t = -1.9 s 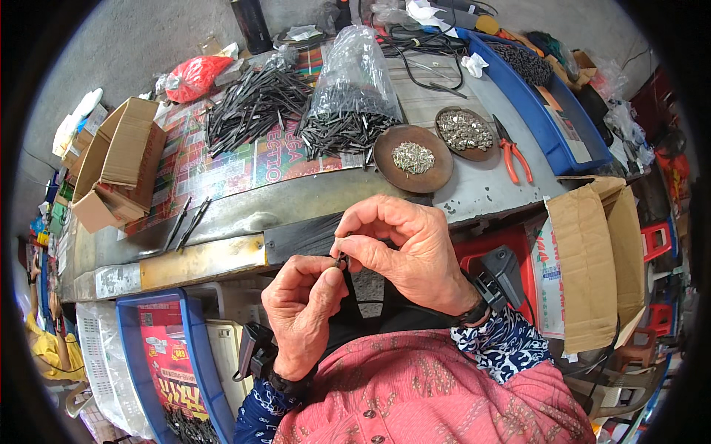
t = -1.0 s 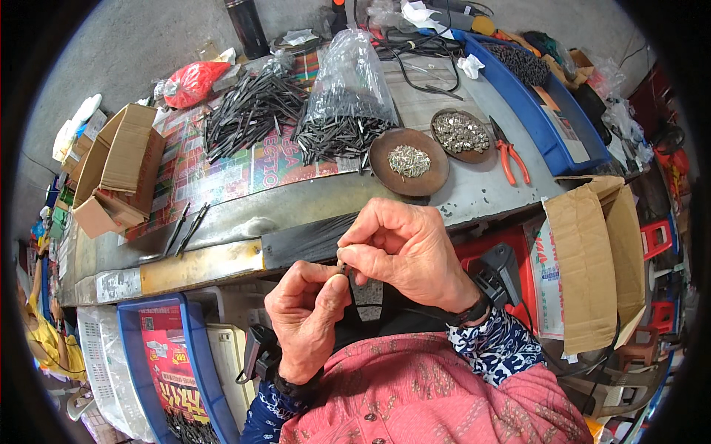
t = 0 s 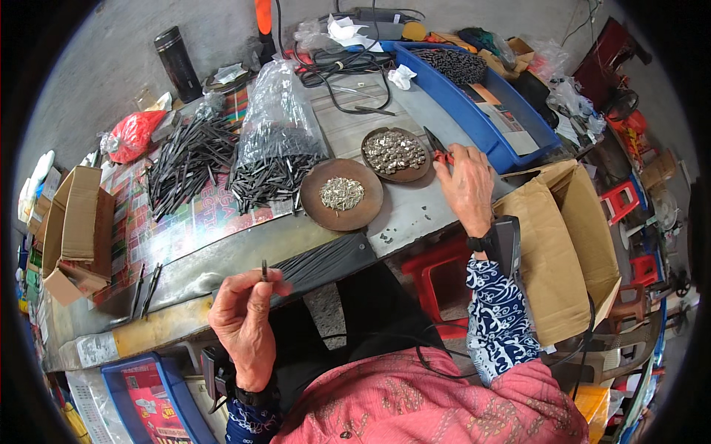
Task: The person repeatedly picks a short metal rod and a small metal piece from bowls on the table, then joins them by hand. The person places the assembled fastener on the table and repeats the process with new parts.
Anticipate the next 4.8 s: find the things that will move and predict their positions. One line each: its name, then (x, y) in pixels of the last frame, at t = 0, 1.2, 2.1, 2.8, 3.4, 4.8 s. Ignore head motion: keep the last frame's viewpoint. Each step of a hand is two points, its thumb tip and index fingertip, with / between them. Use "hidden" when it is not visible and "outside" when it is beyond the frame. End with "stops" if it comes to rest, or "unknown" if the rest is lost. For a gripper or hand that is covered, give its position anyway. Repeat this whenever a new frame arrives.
red-handled pliers: (443, 157) (277, 279) (447, 149) (448, 162) stops
thin black rod: (264, 274) (283, 280) (276, 285) (301, 280) (304, 282) (294, 295)
small silver metal clip: hidden hidden hidden hidden (381, 181) (294, 308)
left hand: (265, 284)/(268, 276) (278, 281)/(276, 277) (276, 292)/(277, 286) (298, 294)/(294, 284) (298, 302)/(295, 287) (290, 315)/(291, 300)
right hand: (438, 163)/(450, 152) (316, 287)/(314, 267) (442, 160)/(456, 160) (391, 185)/(393, 169) (385, 182)/(389, 179) (298, 311)/(302, 297)

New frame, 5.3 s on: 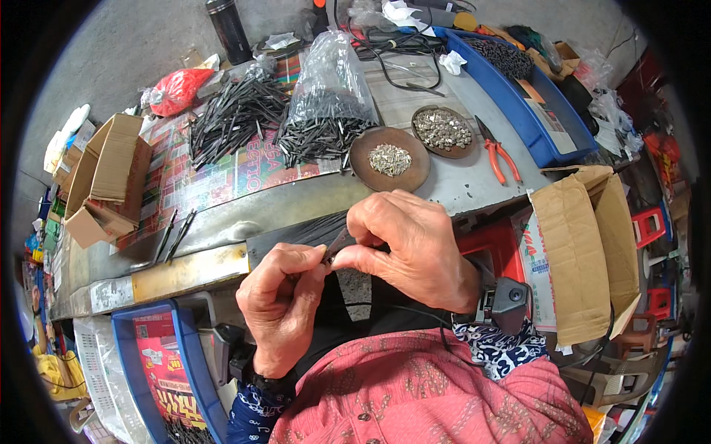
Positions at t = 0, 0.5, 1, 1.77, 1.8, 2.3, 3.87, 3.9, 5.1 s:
thin black rod: (333, 248) (321, 239) (309, 238) (298, 235) (299, 235) (297, 235) (305, 252) (304, 251) (185, 225)
small silver metal clip: (329, 262) (325, 253) (323, 250) hidden hidden hidden (314, 257) (315, 257) hidden
left hand: (316, 267)/(321, 259) (314, 262)/(314, 246) (313, 261)/(311, 251) (307, 265)/(305, 255) (307, 265)/(306, 256) (310, 266)/(305, 253) (302, 270)/(304, 256) (302, 272)/(304, 257) (189, 243)/(188, 237)
right hand: (342, 256)/(359, 226) (331, 254)/(337, 239) (323, 251)/(334, 213) (305, 254)/(326, 243) (306, 251)/(326, 243) (305, 252)/(323, 244) (310, 269)/(326, 256) (309, 269)/(325, 256) (393, 197)/(401, 174)

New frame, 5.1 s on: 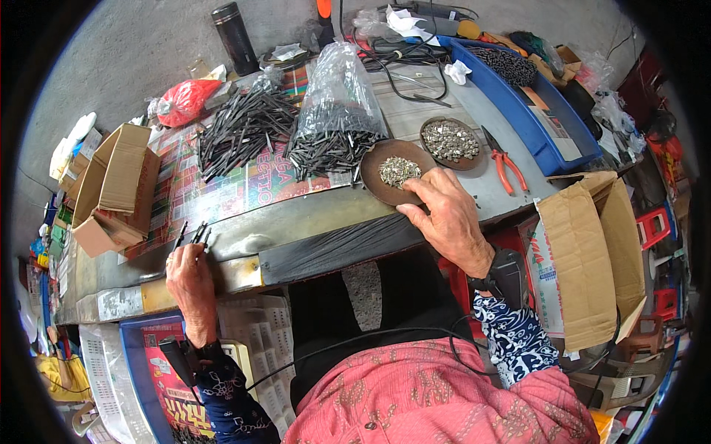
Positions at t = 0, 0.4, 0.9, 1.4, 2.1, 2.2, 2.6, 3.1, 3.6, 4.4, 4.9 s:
thin black rod: hidden hidden hidden (260, 132) (287, 199) (304, 224) (334, 266) stops
tiny silver metal pin: hidden hidden hidden hidden (388, 210) (375, 221) (340, 265) (339, 266) (337, 267) hidden hidden
left hand: (199, 255)/(198, 249) (189, 245)/(189, 239) (253, 161)/(249, 159) (262, 150)/(267, 146) (291, 210)/(289, 198) (304, 234)/(306, 223) (329, 275)/(330, 265) (336, 282)/(329, 268) (341, 280)/(332, 266) (336, 278)/(332, 270) (340, 278)/(337, 268)
right hand: (403, 210)/(411, 187) (400, 212)/(410, 196) (402, 214)/(403, 199) (400, 215)/(404, 203) (394, 209)/(400, 207) (384, 222)/(390, 217) (349, 265)/(356, 256) (349, 265)/(355, 257) (343, 266)/(352, 259) (344, 265)/(349, 259) (340, 264)/(337, 254)

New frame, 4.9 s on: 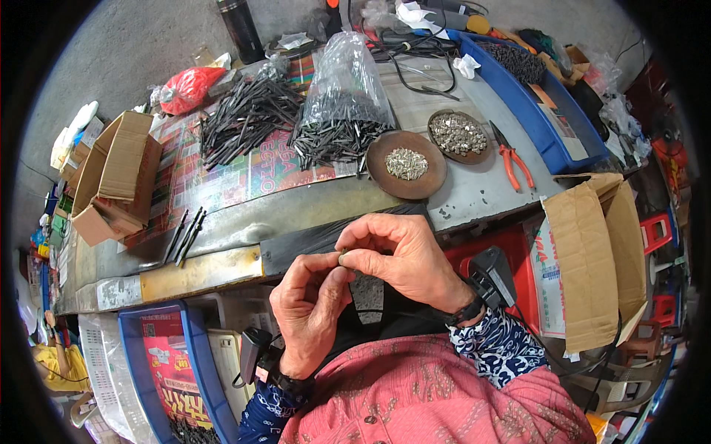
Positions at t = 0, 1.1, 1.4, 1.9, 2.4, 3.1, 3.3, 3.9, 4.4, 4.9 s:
thin black rod: (342, 259) (309, 255) (312, 256) (304, 255) (320, 263) (346, 276) (346, 276) (346, 275) (344, 259) (325, 227)
short black rod piece: hidden hidden hidden hidden (340, 231) (344, 263) (344, 263) (343, 263) (343, 251) (327, 219)
left hand: (343, 270)/(341, 259) (311, 261)/(305, 266) (312, 262)/(308, 269) (301, 261)/(301, 262) (314, 265)/(312, 271) (337, 277)/(333, 278) (336, 276)/(333, 278) (341, 275)/(333, 282) (338, 265)/(335, 267) (326, 236)/(326, 232)
right hand: (343, 255)/(341, 245) (359, 175)/(358, 171) (350, 176)/(354, 177) (344, 176)/(347, 176) (346, 238)/(341, 227) (347, 249)/(347, 237) (347, 247)/(349, 237) (344, 252)/(349, 243) (344, 240)/(351, 230) (496, 162)/(512, 147)

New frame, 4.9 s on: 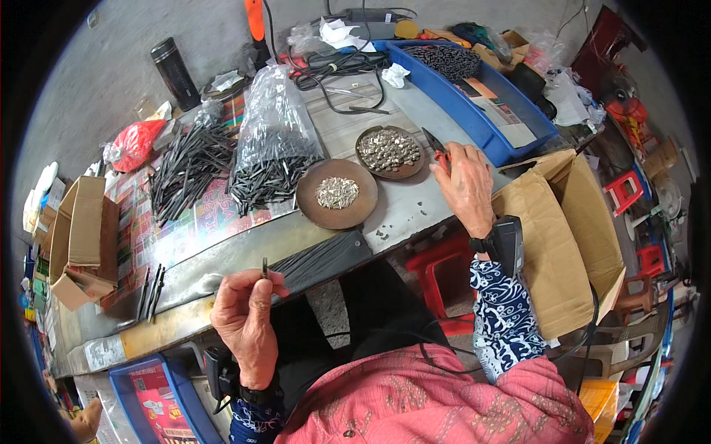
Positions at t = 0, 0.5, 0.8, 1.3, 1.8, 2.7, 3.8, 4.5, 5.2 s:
red-handled pliers: (442, 157) (447, 154) (363, 185) (280, 264) (293, 251) (439, 156) (434, 160) stops
thin black rod: (264, 272) (268, 266) (272, 267) (276, 268) (280, 264) (278, 277) (280, 282) (277, 295) (276, 295)
short black rod piece: (264, 264) (267, 259) (271, 260) (276, 262) (281, 258) (278, 270) (281, 269) (277, 281) (277, 281)
small silver metal clip: hidden hidden hidden hidden hidden hidden (383, 180) (279, 310) (274, 312)
left hand: (266, 280)/(266, 276) (271, 272)/(268, 266) (274, 275)/(271, 268) (275, 276)/(272, 272) (278, 276)/(276, 273) (275, 288)/(277, 285) (276, 302)/(273, 289) (274, 317)/(271, 301) (272, 317)/(267, 302)
right hand: (434, 169)/(449, 150) (445, 160)/(457, 147) (381, 203)/(387, 178) (305, 277)/(301, 261) (312, 271)/(312, 252) (434, 165)/(448, 160) (385, 178)/(388, 174) (289, 311)/(283, 299) (281, 311)/(288, 287)

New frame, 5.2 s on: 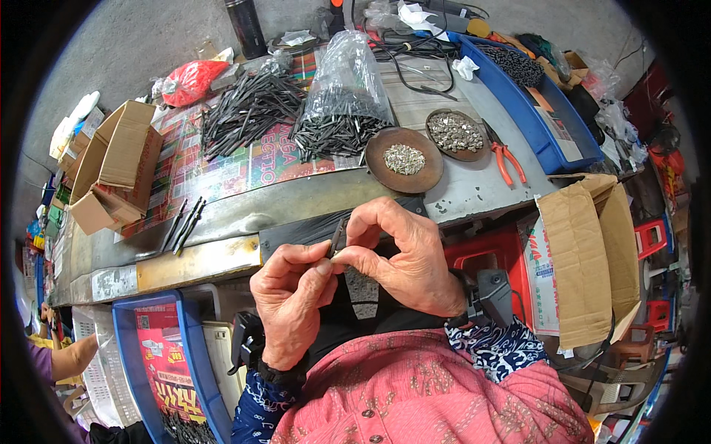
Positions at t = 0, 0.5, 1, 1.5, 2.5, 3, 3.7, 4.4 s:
thin black rod: (337, 241) (335, 244) (331, 246) (327, 236) (322, 234) (321, 234) (324, 236) (319, 257)
short black rod piece: (341, 226) (341, 236) (336, 229) (330, 221) (324, 220) (323, 220) (327, 222) hidden
left hand: (326, 264)/(325, 247) (319, 258)/(322, 252) (320, 257)/(322, 242) (318, 258)/(316, 244) (317, 258)/(314, 243) (316, 258)/(313, 243) (318, 260)/(316, 245) (315, 265)/(315, 258)
right hand: (338, 258)/(353, 234) (340, 253)/(354, 228) (353, 255)/(349, 237) (347, 262)/(340, 235) (340, 261)/(331, 234) (328, 256)/(330, 237) (330, 255)/(331, 238) (343, 262)/(332, 242)

